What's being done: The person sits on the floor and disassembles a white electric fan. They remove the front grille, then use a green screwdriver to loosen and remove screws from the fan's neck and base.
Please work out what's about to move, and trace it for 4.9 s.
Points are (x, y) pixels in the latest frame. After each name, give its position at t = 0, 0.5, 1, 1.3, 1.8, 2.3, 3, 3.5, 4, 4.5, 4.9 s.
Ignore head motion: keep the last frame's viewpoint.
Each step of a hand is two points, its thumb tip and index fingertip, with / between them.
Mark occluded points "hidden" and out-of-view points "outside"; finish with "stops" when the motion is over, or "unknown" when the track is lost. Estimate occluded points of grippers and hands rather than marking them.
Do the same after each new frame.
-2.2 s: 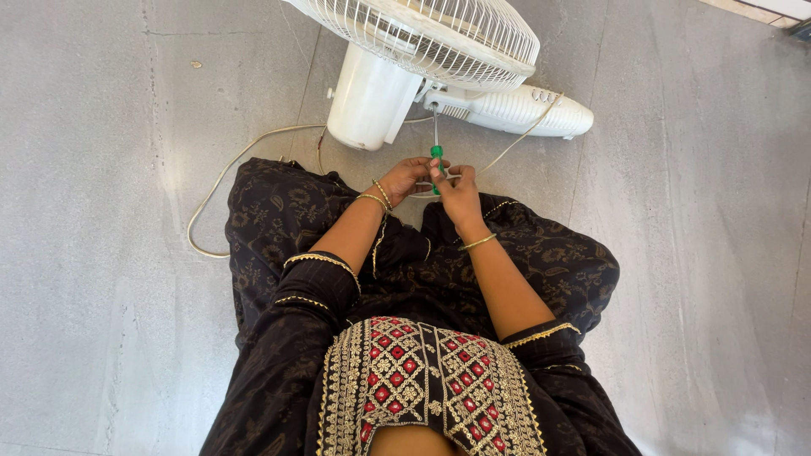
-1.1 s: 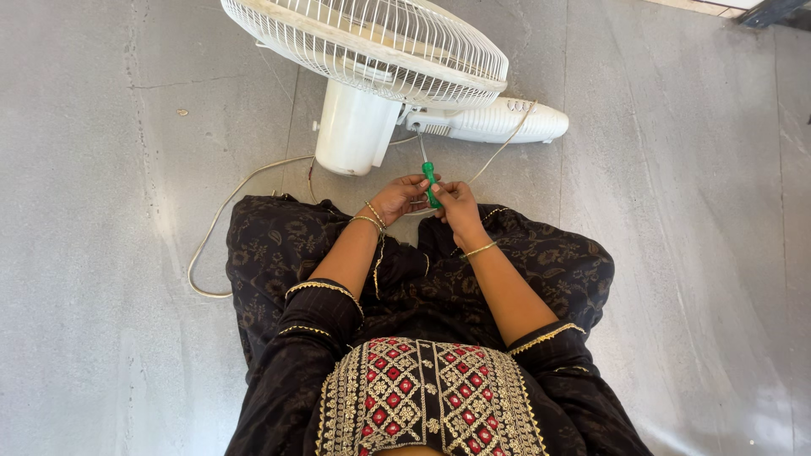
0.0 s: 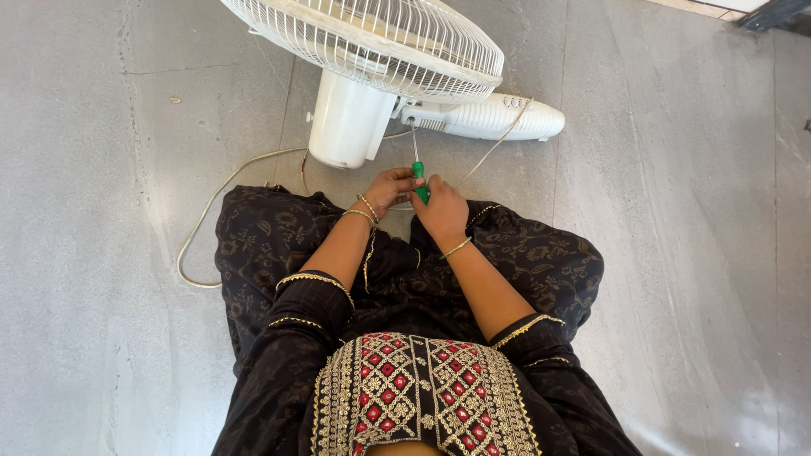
right hand: (412, 195)/(432, 192) (416, 189)/(436, 186) (418, 190)/(433, 189) (411, 189)/(428, 190) (410, 193)/(431, 191) (416, 193)/(433, 192) (420, 187)/(432, 180) (421, 182)/(417, 195) (413, 190)/(427, 184) (411, 193)/(430, 193) (422, 182)/(415, 194)

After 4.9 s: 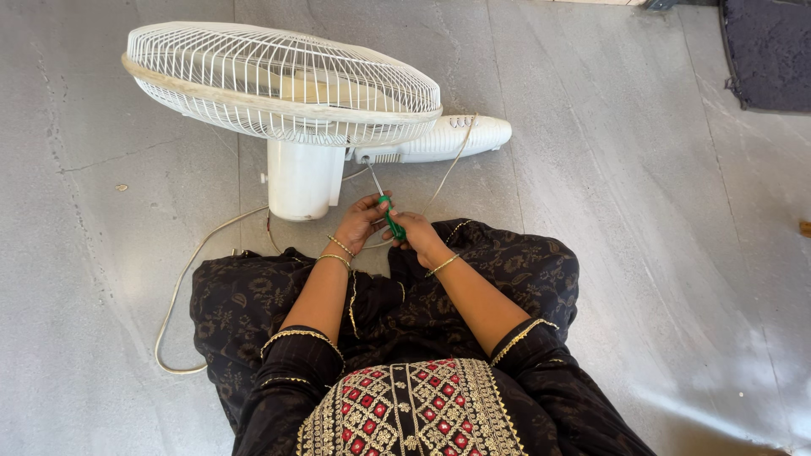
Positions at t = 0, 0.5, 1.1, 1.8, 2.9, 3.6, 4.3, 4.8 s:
right hand: (392, 213)/(389, 226) (383, 228)/(402, 224) (384, 230)/(404, 234) (379, 236)/(399, 224) (386, 215)/(398, 223) (388, 212)/(389, 225) (390, 217)/(388, 228) (390, 215)/(401, 194)

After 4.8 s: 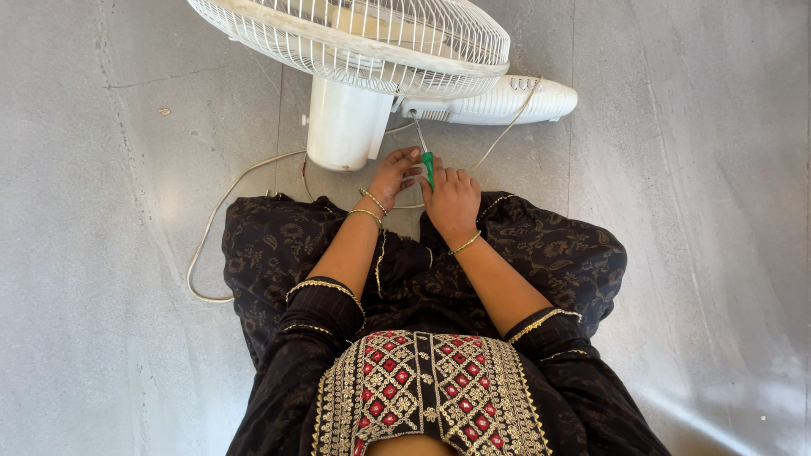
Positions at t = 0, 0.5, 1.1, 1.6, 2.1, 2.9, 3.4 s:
left hand: (416, 152)/(418, 152) (353, 146)/(353, 134) (355, 143)/(313, 142) (398, 160)/(395, 143) (425, 153)/(425, 163) (425, 147)/(427, 161) (424, 160)/(425, 168)
right hand: (422, 178)/(437, 157) (434, 177)/(430, 175) (430, 172)/(437, 148) (433, 172)/(423, 157) (418, 178)/(446, 147) (427, 179)/(422, 168) (426, 173)/(443, 158)

